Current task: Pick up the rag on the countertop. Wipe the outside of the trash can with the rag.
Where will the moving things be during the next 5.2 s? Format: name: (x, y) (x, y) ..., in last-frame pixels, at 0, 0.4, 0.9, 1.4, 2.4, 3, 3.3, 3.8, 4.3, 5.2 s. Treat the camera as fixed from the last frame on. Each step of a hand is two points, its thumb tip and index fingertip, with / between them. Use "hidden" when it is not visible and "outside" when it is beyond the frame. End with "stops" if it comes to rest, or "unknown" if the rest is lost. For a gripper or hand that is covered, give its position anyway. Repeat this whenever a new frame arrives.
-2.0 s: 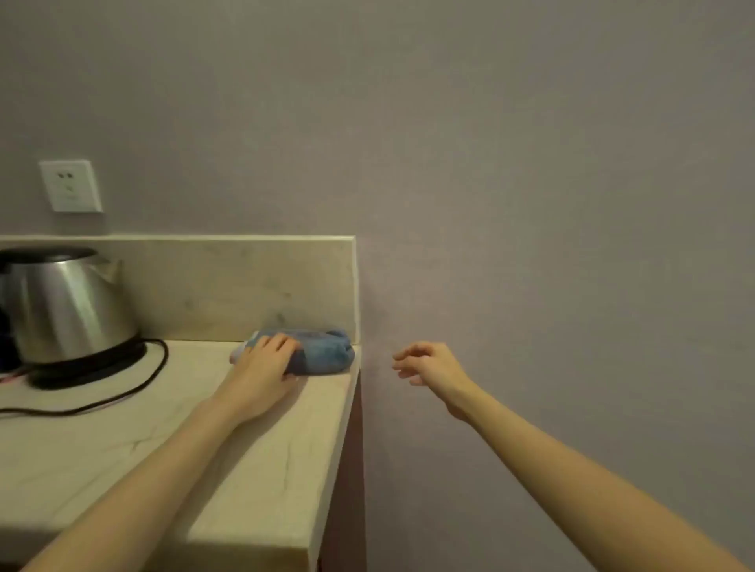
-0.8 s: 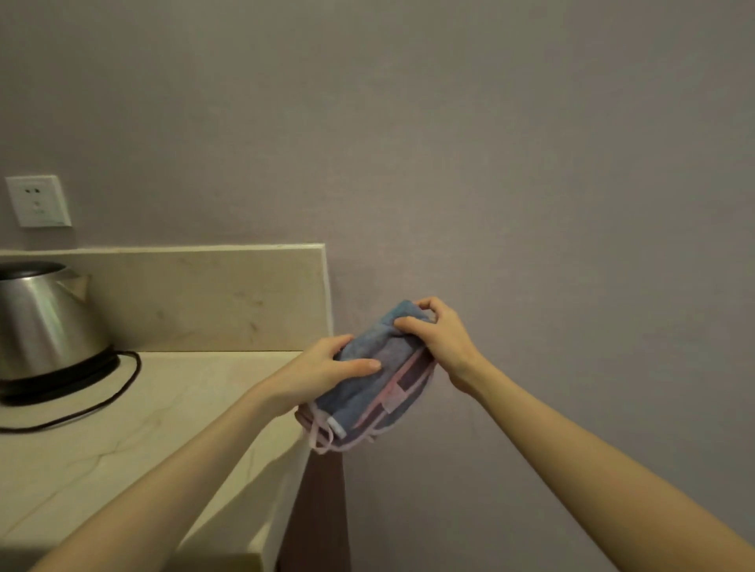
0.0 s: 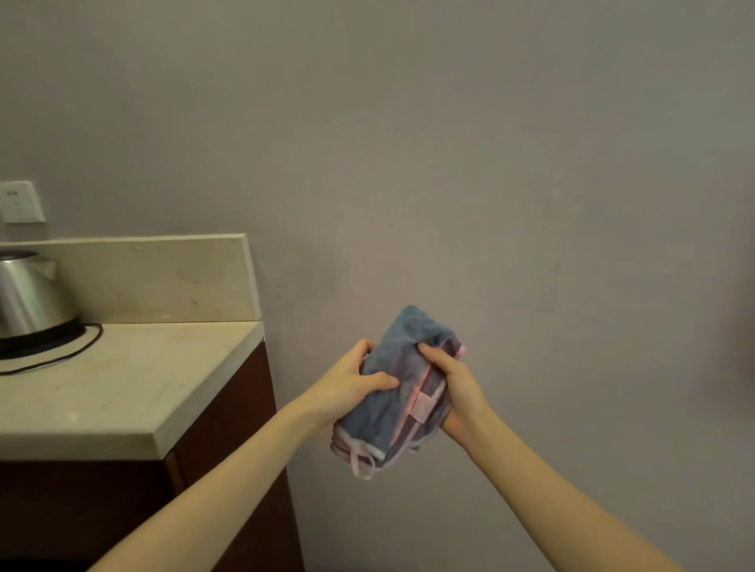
blue rag with pink trim: (398, 389) (422, 402) (417, 468) outside outside outside outside outside outside outside
left hand: (400, 378)/(390, 363) (396, 404)/(395, 389) (368, 483)/(373, 475) outside outside outside outside outside outside outside
right hand: (412, 349)/(397, 353) (432, 366)/(434, 369) (425, 437)/(430, 443) (429, 549)/(433, 549) outside outside outside outside outside outside

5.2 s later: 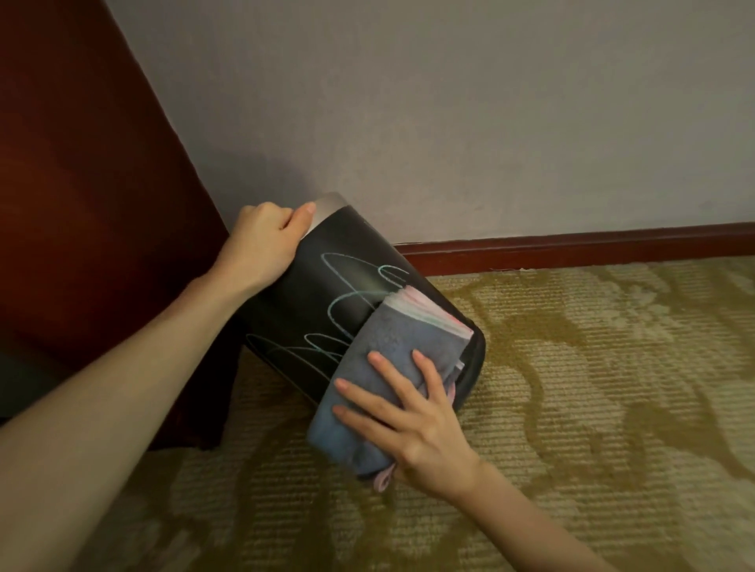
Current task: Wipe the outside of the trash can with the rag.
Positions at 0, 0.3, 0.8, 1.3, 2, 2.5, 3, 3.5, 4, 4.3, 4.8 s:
blue rag with pink trim: (389, 380) (396, 327) (453, 279) (417, 304) (404, 332) (456, 252) (430, 246) (374, 324) (388, 269) (399, 237) (451, 276)
black trash can with silver rim: (354, 324) (351, 329) (369, 340) (365, 335) (387, 339) (378, 348) (376, 346) (380, 337) (374, 340) (361, 343) (358, 340)
left hand: (308, 199)/(280, 248) (300, 203)/(275, 252) (327, 203)/(295, 251) (334, 196)/(304, 244) (393, 202)/(346, 243) (361, 216)/(323, 263) (364, 211)/(331, 255) (375, 200)/(344, 242) (359, 204)/(341, 251) (330, 209)/(308, 256) (311, 207)/(284, 255)
right hand: (354, 442)/(339, 396) (352, 369)/(359, 304) (443, 295)/(439, 292) (385, 329)/(393, 272) (359, 395)/(356, 328) (444, 272)/(438, 254) (420, 266)/(412, 243) (320, 391)/(317, 335) (353, 312)/(357, 254) (394, 252)/(390, 219) (443, 302)/(440, 301)

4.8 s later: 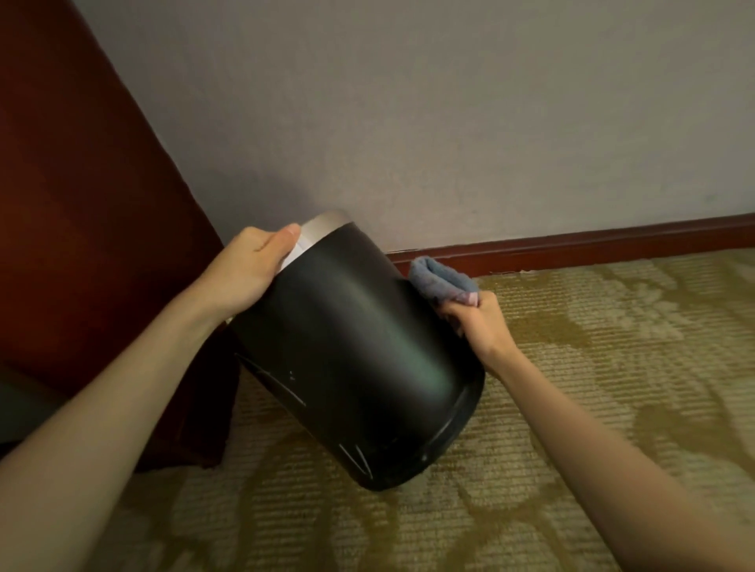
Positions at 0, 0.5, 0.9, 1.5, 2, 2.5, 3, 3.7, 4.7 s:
blue rag with pink trim: (444, 283) (415, 291) (346, 335) (361, 334) (424, 258) (410, 258) (400, 369) (438, 314) (594, 374)
black trash can with silver rim: (356, 350) (360, 348) (353, 343) (359, 349) (362, 355) (361, 355) (345, 339) (341, 340) (430, 392)
left hand: (298, 221)/(271, 270) (314, 213)/(294, 261) (310, 212)/(296, 262) (320, 219)/(296, 267) (315, 226)/(287, 270) (315, 222)/(286, 269) (299, 207)/(282, 255) (291, 216)/(277, 260) (509, 322)/(475, 342)
right hand: (438, 310)/(433, 310) (393, 296)/(391, 265) (317, 420)/(295, 361) (337, 406)/(315, 351) (418, 285)/(412, 272) (407, 276)/(399, 252) (382, 443)/(356, 398) (434, 323)/(420, 296) (601, 360)/(604, 358)

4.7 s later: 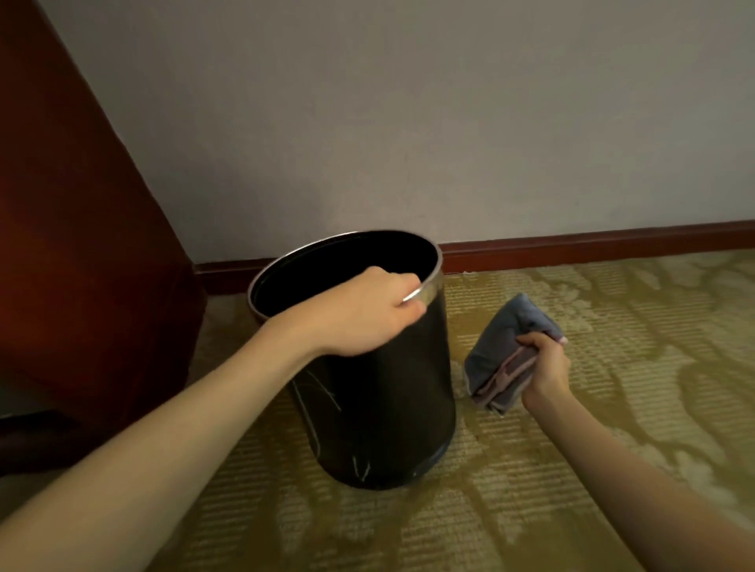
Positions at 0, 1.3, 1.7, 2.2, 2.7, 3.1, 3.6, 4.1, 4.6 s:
blue rag with pink trim: (511, 354) (504, 385) (522, 379) (481, 316) (353, 333) (349, 329) (358, 341) (378, 340) (354, 347)
black trash can with silver rim: (361, 357) (371, 385) (361, 327) (318, 363) (252, 342) (247, 336) (249, 336) (261, 340) (265, 330)
left hand: (428, 297)/(400, 314) (346, 422)/(313, 407) (418, 307)/(385, 312) (317, 240)/(311, 258) (208, 209)/(200, 256) (210, 204)/(201, 251) (211, 204)/(201, 254) (228, 219)/(219, 258) (245, 204)/(239, 242)
right hand: (517, 341)/(519, 340) (506, 372)/(511, 363) (525, 364)/(530, 358) (482, 305)/(487, 302) (337, 352)/(327, 318) (345, 385)/(327, 315) (323, 296)/(353, 280) (355, 283)/(352, 284) (319, 351)/(353, 306)

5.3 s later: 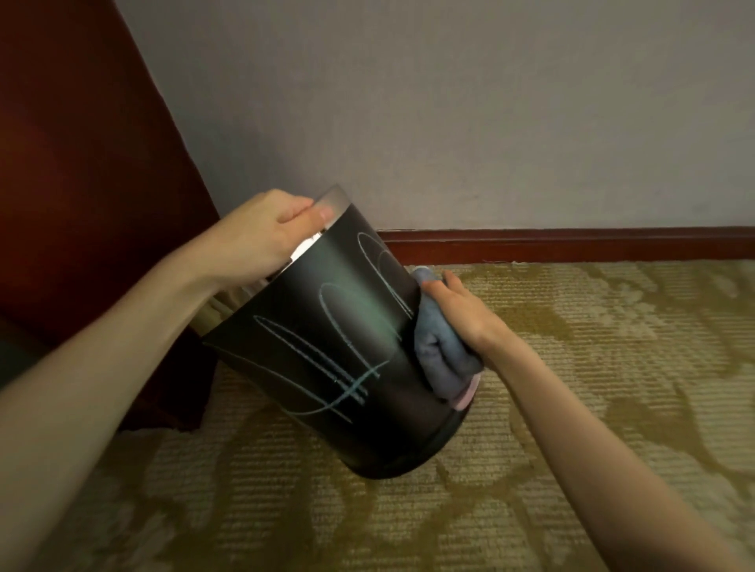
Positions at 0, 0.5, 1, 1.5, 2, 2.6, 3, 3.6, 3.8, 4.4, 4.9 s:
blue rag with pink trim: (444, 342) (426, 338) (415, 353) (439, 338) (418, 322) (390, 322) (400, 308) (394, 297) (384, 291) (382, 291) (418, 284)
black trash can with silver rim: (339, 335) (333, 325) (346, 324) (356, 333) (343, 326) (345, 317) (349, 324) (345, 326) (344, 321) (355, 321) (366, 336)
left hand: (338, 200)/(310, 241) (328, 183)/(302, 219) (347, 182)/(323, 220) (366, 200)/(335, 234) (334, 189)/(312, 226) (333, 177)/(315, 215) (344, 188)/(320, 219) (332, 185)/(311, 223) (327, 178)/(311, 216) (345, 185)/(332, 217) (364, 212)/(362, 255)
right hand: (424, 276)/(430, 277) (437, 282)/(434, 272) (396, 335)/(434, 300) (447, 276)/(427, 283) (428, 257)/(411, 272) (369, 305)/(406, 258) (405, 246)/(401, 248) (397, 230)/(386, 243) (367, 247)/(392, 218) (354, 270)/(385, 221) (393, 216)/(394, 235)

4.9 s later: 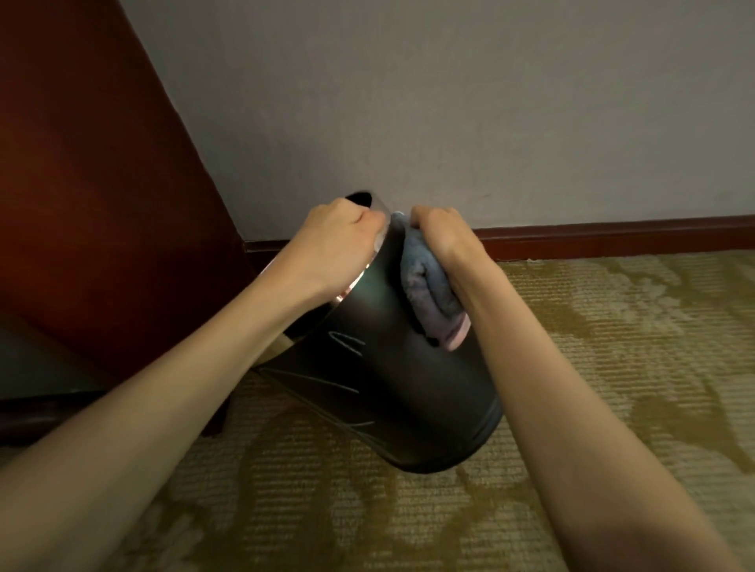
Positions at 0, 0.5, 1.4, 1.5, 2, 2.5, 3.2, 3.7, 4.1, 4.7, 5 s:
blue rag with pink trim: (432, 285) (405, 279) (399, 278) (410, 280) (444, 322) (406, 314) (410, 316) (499, 348) (598, 401) (584, 419) (580, 421)
black trash can with silver rim: (381, 339) (384, 327) (356, 323) (352, 325) (345, 328) (352, 321) (332, 317) (389, 328) (461, 342) (494, 359) (491, 359)
left hand: (375, 216)/(374, 259) (382, 184)/(373, 218) (340, 188)/(323, 209) (329, 191)/(311, 215) (314, 191)/(298, 214) (318, 189)/(314, 211) (299, 189)/(294, 209) (425, 190)/(410, 207) (593, 275)/(564, 267) (538, 408)/(489, 394) (503, 396)/(452, 386)
right hand: (404, 218)/(406, 238) (398, 241)/(421, 206) (386, 208)/(384, 232) (387, 216)/(392, 237) (438, 259)/(426, 276) (397, 294)/(390, 245) (386, 311)/(434, 285) (490, 330)/(492, 313) (596, 369)/(581, 369) (584, 382)/(592, 402) (586, 386)/(574, 404)

